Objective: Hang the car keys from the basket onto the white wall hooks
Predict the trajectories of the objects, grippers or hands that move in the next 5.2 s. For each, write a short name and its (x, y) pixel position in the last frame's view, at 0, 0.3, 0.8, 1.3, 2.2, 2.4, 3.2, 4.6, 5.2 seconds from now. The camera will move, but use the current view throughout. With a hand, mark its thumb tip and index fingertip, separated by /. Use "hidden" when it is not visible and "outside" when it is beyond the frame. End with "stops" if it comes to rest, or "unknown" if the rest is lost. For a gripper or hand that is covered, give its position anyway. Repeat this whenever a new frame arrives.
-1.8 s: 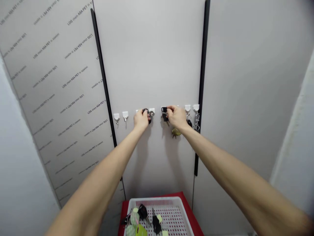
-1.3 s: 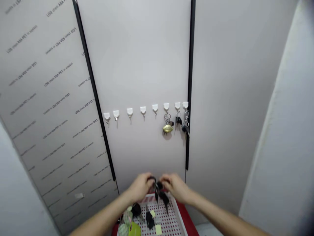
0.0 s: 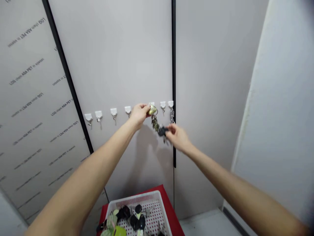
keys with gold ornament: (154, 115) (151, 178) (144, 228) stops
pair of black keys on ring: (162, 132) (153, 203) (158, 223) stops
keys on silver carabiner: (172, 117) (172, 117) (170, 122) (169, 118) (141, 213) (141, 213) (144, 205) (170, 125) (171, 125)
left hand: (151, 109)/(152, 111) (150, 174)/(151, 175) unknown
right hand: (166, 134)/(163, 132) (162, 204)/(157, 203) (169, 127)/(171, 126) (173, 120)/(172, 120) (151, 151)/(150, 171) (150, 153)/(149, 173) (145, 206)/(149, 206) (170, 114)/(172, 112) (171, 123)/(172, 123)

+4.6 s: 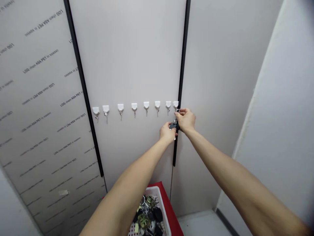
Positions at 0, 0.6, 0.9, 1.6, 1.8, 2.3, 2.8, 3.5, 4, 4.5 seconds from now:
keys with gold ornament: (144, 218) (144, 218) (144, 218) (144, 218) (144, 218) (144, 215) (142, 199) (154, 180) (167, 124) (167, 124)
left hand: (175, 129)/(174, 124) (168, 143)/(167, 137) (146, 177)/(148, 172) (138, 206)/(140, 196) (138, 206)/(141, 197) (139, 197)/(140, 192) (142, 182)/(139, 179) (144, 175)/(144, 172) (166, 136)/(165, 124) (153, 159)/(153, 151)
right hand: (176, 113)/(178, 111) (176, 122)/(176, 122) (160, 165)/(157, 165) unknown

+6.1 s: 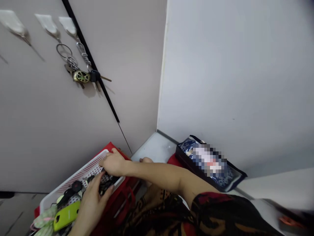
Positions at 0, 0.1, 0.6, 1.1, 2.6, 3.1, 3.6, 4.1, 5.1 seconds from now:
black car key on metal clip: (70, 202) (70, 202) (70, 202) (70, 202) (70, 202) (86, 189) (74, 191) (47, 189) outside
pair of black keys on ring: (105, 182) (107, 179) (102, 177) hidden (44, 67) stops
left hand: (109, 184)/(105, 171) (112, 185)/(107, 172) (100, 171)/(98, 165) (103, 165)/(102, 155) (71, 159)/(73, 151) (92, 190)/(97, 179) (78, 181)/(82, 175) (58, 161)/(68, 154) outside
right hand: (104, 168)/(103, 168) (104, 165)/(103, 166) (100, 168)/(95, 167) (95, 162)/(88, 161) (65, 141)/(60, 140) (101, 180)/(103, 180) (91, 182)/(93, 184) (67, 161)/(70, 163) outside

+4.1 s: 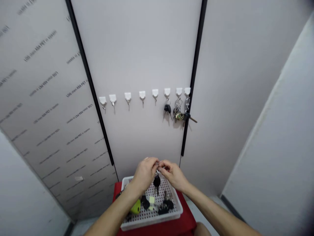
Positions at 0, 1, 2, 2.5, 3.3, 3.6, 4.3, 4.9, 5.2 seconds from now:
black car key on metal clip: (157, 180) (153, 112) stops
bunch of small black keys: (166, 206) (166, 206) (159, 203) (154, 183) (151, 177) (150, 175) (146, 124) (142, 109) (143, 110)
left hand: (157, 165)/(160, 164) (152, 118)/(155, 111) (153, 201)/(155, 203) (152, 188)/(152, 182) (149, 178)/(154, 169) (145, 172)/(149, 159) (144, 127)/(143, 124) (141, 119)/(138, 112) (144, 160)/(145, 153)
right hand: (159, 168)/(158, 171) (157, 102)/(154, 103) (165, 200)/(159, 197) (159, 181)/(156, 180) (154, 174)/(153, 177) (149, 168)/(152, 173) (148, 118)/(148, 121) (145, 102)/(142, 103) (148, 144)/(144, 143)

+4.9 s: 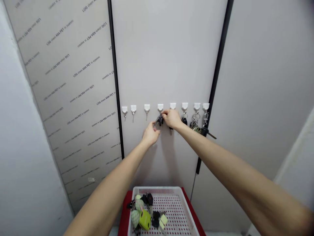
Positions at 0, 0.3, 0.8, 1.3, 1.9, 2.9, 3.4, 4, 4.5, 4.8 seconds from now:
black key with round fob: (148, 199) (148, 199) (148, 199) (148, 199) (148, 199) (148, 199) (146, 201) (148, 204) (143, 154) (134, 124)
small black-headed key set: (156, 219) (156, 219) (157, 209) (158, 207) (152, 158) (147, 121) stops
left hand: (159, 131)/(156, 123) (159, 172)/(160, 165) (154, 203)/(158, 195) (153, 200)/(157, 193) (153, 163)/(156, 163) (143, 155)/(145, 153) (142, 194)/(144, 191) (141, 197)/(143, 193) (140, 157)/(144, 158) (130, 125)/(133, 128)
right hand: (164, 114)/(160, 115) (164, 156)/(159, 154) (162, 210)/(162, 214) (161, 210)/(157, 206) (154, 154)/(155, 155) (151, 146)/(148, 144) (149, 207)/(146, 198) (154, 202)/(154, 205) (143, 148)/(143, 151) (133, 118)/(132, 119)

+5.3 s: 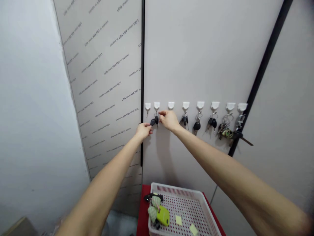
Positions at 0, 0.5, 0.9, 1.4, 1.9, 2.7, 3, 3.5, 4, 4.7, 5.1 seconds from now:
keychain with green charms and strap: (158, 211) (156, 212) (157, 210) (157, 211) (159, 208) (146, 150) (141, 147) (142, 143) (146, 147) (149, 136) (149, 136)
left hand: (152, 128)/(153, 127) (149, 200)/(151, 195) (150, 202)/(152, 204) (151, 194)/(151, 200) (149, 189)/(152, 185) (146, 132)/(148, 130) (143, 127)/(145, 126) (143, 125)/(146, 124) (147, 132)/(148, 128) unknown
right hand: (161, 117)/(158, 114) (162, 211)/(157, 203) (159, 203)/(154, 199) (164, 209)/(158, 206) (164, 195)/(159, 195) (147, 120)/(148, 121) (144, 117)/(145, 117) (146, 116)/(147, 117) (147, 129)/(147, 126) (190, 155)/(187, 139) (210, 137)/(226, 111)

